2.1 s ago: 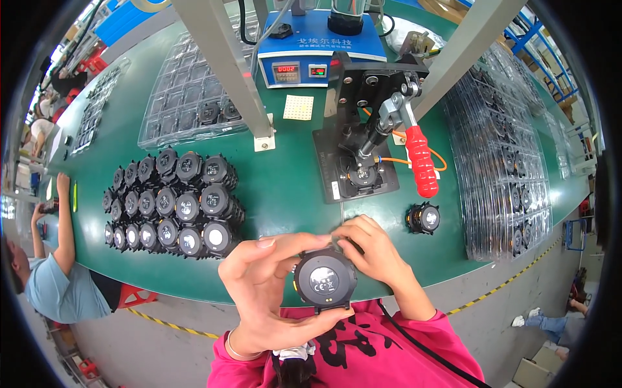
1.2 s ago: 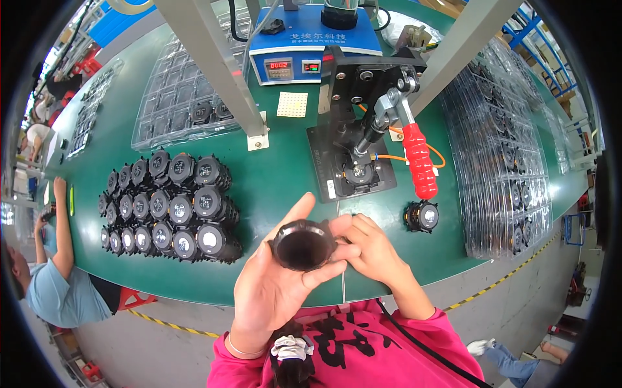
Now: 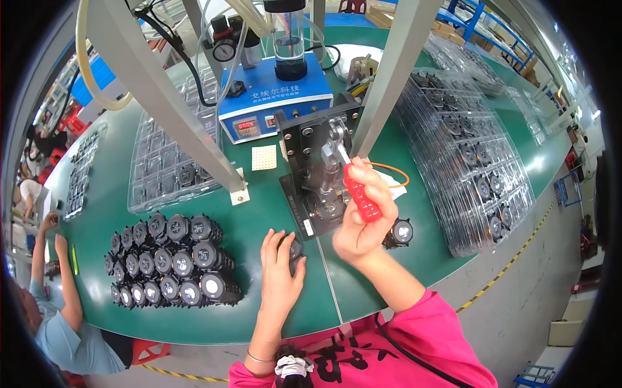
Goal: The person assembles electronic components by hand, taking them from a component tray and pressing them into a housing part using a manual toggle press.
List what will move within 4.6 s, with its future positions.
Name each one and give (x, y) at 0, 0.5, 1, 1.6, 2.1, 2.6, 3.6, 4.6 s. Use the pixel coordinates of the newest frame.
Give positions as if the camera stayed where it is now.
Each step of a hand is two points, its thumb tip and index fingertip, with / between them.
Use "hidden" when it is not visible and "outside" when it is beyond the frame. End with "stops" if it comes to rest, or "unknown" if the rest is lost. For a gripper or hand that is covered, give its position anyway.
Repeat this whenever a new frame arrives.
red-handled toggle press lever: (362, 194) (308, 88) (308, 88) (302, 84) (359, 198) stops
round black watch housing: (293, 251) (290, 249) (308, 213) (328, 210) stops
round black watch housing: (329, 208) (329, 208) (343, 208) (390, 233) (389, 234) (393, 222) (413, 215) (413, 215)
round black watch housing: hidden hidden hidden hidden hidden hidden (269, 263) (290, 293)
left hand: (300, 260)/(291, 235) (299, 260)/(287, 236) (314, 227)/(306, 199) (303, 102)/(273, 78) (368, 219)/(381, 220) (225, 324)/(220, 323) (284, 277)/(265, 234) (338, 332)/(255, 257)
right hand: (350, 219)/(381, 174) (340, 213)/(342, 206) (336, 216)/(353, 207) (386, 245)/(387, 224) (388, 247)/(381, 231) (382, 224)/(387, 206) (278, 271)/(267, 255) (309, 271)/(303, 257)

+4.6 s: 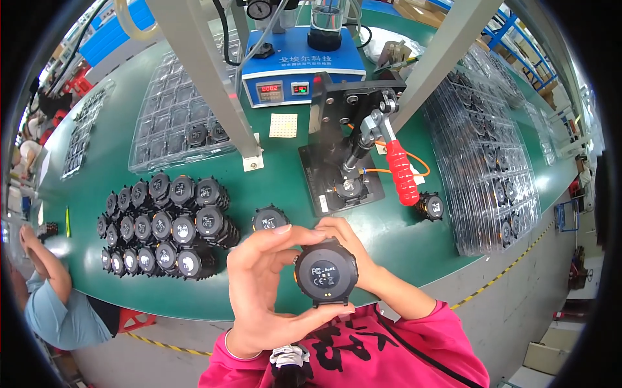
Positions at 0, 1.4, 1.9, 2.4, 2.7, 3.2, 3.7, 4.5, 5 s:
red-handled toggle press lever: (401, 173) (401, 173) (398, 179) (351, 56) (351, 56) (356, 43) (366, 47) (398, 171) (398, 171)
round black watch housing: (350, 187) (350, 187) (350, 187) (347, 187) (361, 201) (383, 230) (383, 230) (371, 231) (426, 202)
round black watch housing: (326, 273) (334, 220) (316, 216) (330, 202) (342, 177) (358, 183) stops
round black watch housing: (269, 221) (269, 221) (269, 221) (269, 221) (269, 221) (275, 223) (280, 225) (311, 233) (343, 249)
left hand: (357, 319)/(285, 226) (283, 221)/(318, 181) (300, 217)/(306, 192) (331, 218)/(325, 181) (342, 202)/(337, 171) (307, 232)/(297, 186) (282, 244)/(277, 210) (330, 251)/(284, 197) (358, 269)/(310, 202)
right hand: (318, 249)/(314, 234) (316, 248)/(317, 226) (371, 194)/(406, 159) (366, 186)/(367, 178) (365, 211)/(378, 200) (354, 51)/(367, 38) (321, 26)/(353, 33) (369, 238)/(378, 216) (418, 206)/(431, 190)

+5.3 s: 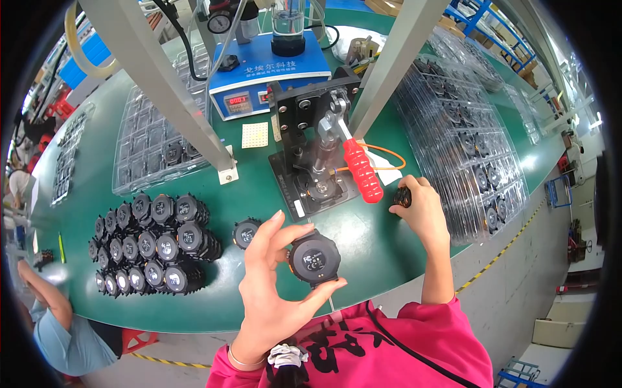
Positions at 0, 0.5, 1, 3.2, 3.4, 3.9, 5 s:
red-handled toggle press lever: (363, 171) (363, 171) (363, 171) (363, 171) (363, 171) (363, 171) (405, 63)
round black watch housing: (322, 188) (322, 188) (322, 188) (319, 185) (314, 183) (189, 264) (156, 160)
round black watch housing: (314, 259) (321, 261) (301, 245) (332, 250) (332, 247) (323, 191) (320, 186)
left hand: (341, 278)/(278, 212) (344, 288)/(291, 208) (264, 242)/(293, 197) (332, 200)/(329, 175) (327, 204)/(326, 171) (195, 275)/(185, 232) (154, 170)/(157, 150)
right hand: (396, 208)/(404, 185) (392, 201)/(409, 171) (337, 232)/(338, 224) (332, 260)/(334, 235) (328, 261)/(333, 233) (319, 209)/(320, 183) (357, 51)/(387, 38)

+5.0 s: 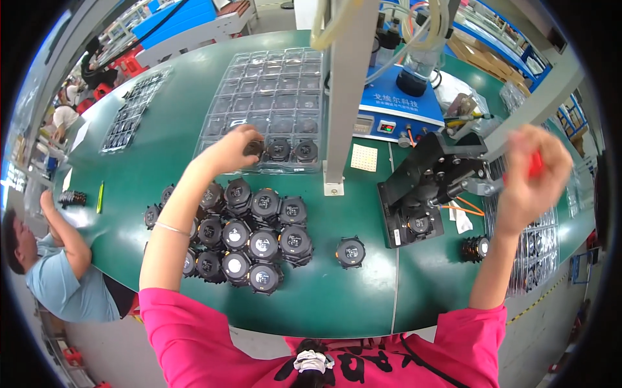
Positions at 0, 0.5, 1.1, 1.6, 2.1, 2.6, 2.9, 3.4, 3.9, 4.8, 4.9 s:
red-handled toggle press lever: (532, 164) (477, 214) (478, 218) (478, 218) (478, 218) (478, 218) (467, 218) (485, 205) (427, 103) (441, 92) (471, 162)
round black watch housing: (420, 224) (420, 224) (420, 224) (420, 224) (420, 224) (420, 224) (420, 224) (420, 224) (411, 223) (486, 247) (485, 248)
round black watch housing: (351, 252) (351, 252) (402, 291) (416, 304) (397, 284) (387, 269) (384, 278) (382, 278) (384, 253) (430, 219) (430, 219)
left hand: (250, 158)/(257, 139) (349, 279)/(361, 238) (415, 314)/(384, 254) (420, 326)/(419, 274) (367, 279)/(404, 239) (386, 279)/(398, 248) (388, 294)/(398, 268) (387, 293)/(398, 268) (389, 268)/(394, 239) (474, 135)/(456, 84) (476, 188)/(495, 164)
right hand: (499, 135)/(521, 135) (466, 251)/(469, 224) (412, 255)/(415, 252) (408, 257)/(411, 254) (408, 259)/(411, 255) (409, 261)/(417, 245) (443, 260)/(480, 228) (488, 211)/(502, 165) (414, 223)/(419, 212) (483, 226)/(491, 222) (463, 232)/(476, 227)

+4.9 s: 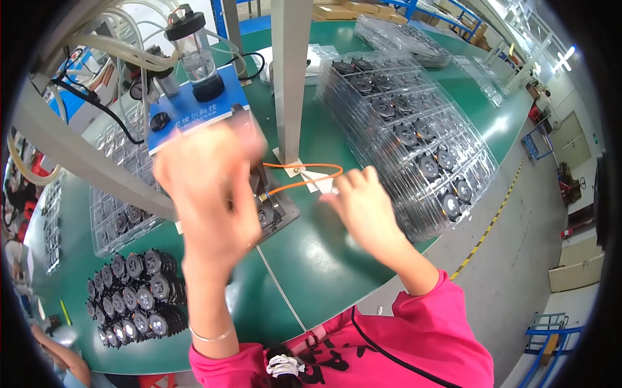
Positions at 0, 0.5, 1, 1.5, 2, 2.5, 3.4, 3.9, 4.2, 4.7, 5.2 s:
red-handled toggle press lever: (238, 141) (249, 206) stops
round black watch housing: hidden hidden hidden (352, 204) (343, 206) (350, 210) (416, 85) hidden hidden hidden hidden
round black watch housing: hidden hidden hidden (349, 206) (340, 209) (347, 211) (411, 85) hidden hidden hidden hidden
round black watch housing: (347, 211) (347, 211) (347, 211) (345, 208) (337, 212) (343, 213) (407, 87) hidden hidden hidden hidden
round black watch housing: (358, 204) (357, 207) (357, 209) (357, 200) (348, 204) (355, 208) (421, 83) hidden hidden hidden hidden
left hand: (247, 168)/(223, 137) (338, 250)/(310, 212) (356, 248)/(324, 199) (360, 249)/(328, 199) (344, 249)/(321, 199) (333, 244)/(311, 205) (327, 246)/(324, 222) (325, 243)/(327, 226) (332, 249)/(339, 236) outside (224, 285)/(207, 263)
right hand: (328, 198)/(342, 184) (323, 207)/(327, 188) (363, 225)/(342, 195) (355, 214)/(355, 184) (347, 221)/(344, 185) (350, 220)/(351, 189) (407, 100)/(410, 79) (457, 164)/(454, 147) (474, 196)/(472, 178) (320, 220)/(314, 208) (288, 223)/(294, 202)

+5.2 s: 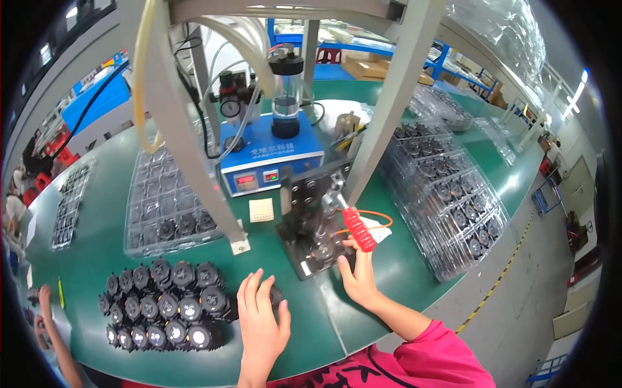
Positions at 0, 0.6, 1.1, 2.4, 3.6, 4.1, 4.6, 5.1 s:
red-handled toggle press lever: (359, 229) (352, 231) (360, 232) (283, 149) (351, 235) (356, 227) stops
round black watch housing: (324, 251) (324, 251) (324, 251) (326, 247) hidden (363, 277) stops
round black watch housing: (273, 297) (272, 299) (273, 298) (310, 258) (324, 248) stops
round black watch housing: hidden hidden hidden (265, 296) (273, 301) (282, 299) (287, 301) (270, 298)
left hand: (280, 305)/(270, 281) (285, 312)/(276, 283) (282, 311)/(273, 284) (311, 275)/(306, 250) (276, 312)/(267, 286) (307, 311)/(234, 273) (313, 315)/(237, 277) (270, 318)/(245, 263)
right hand: (339, 259)/(348, 240) (352, 247)/(356, 235) (354, 248)/(353, 221) (331, 254)/(332, 243) (347, 262)/(337, 248) (309, 306)/(309, 302) stops

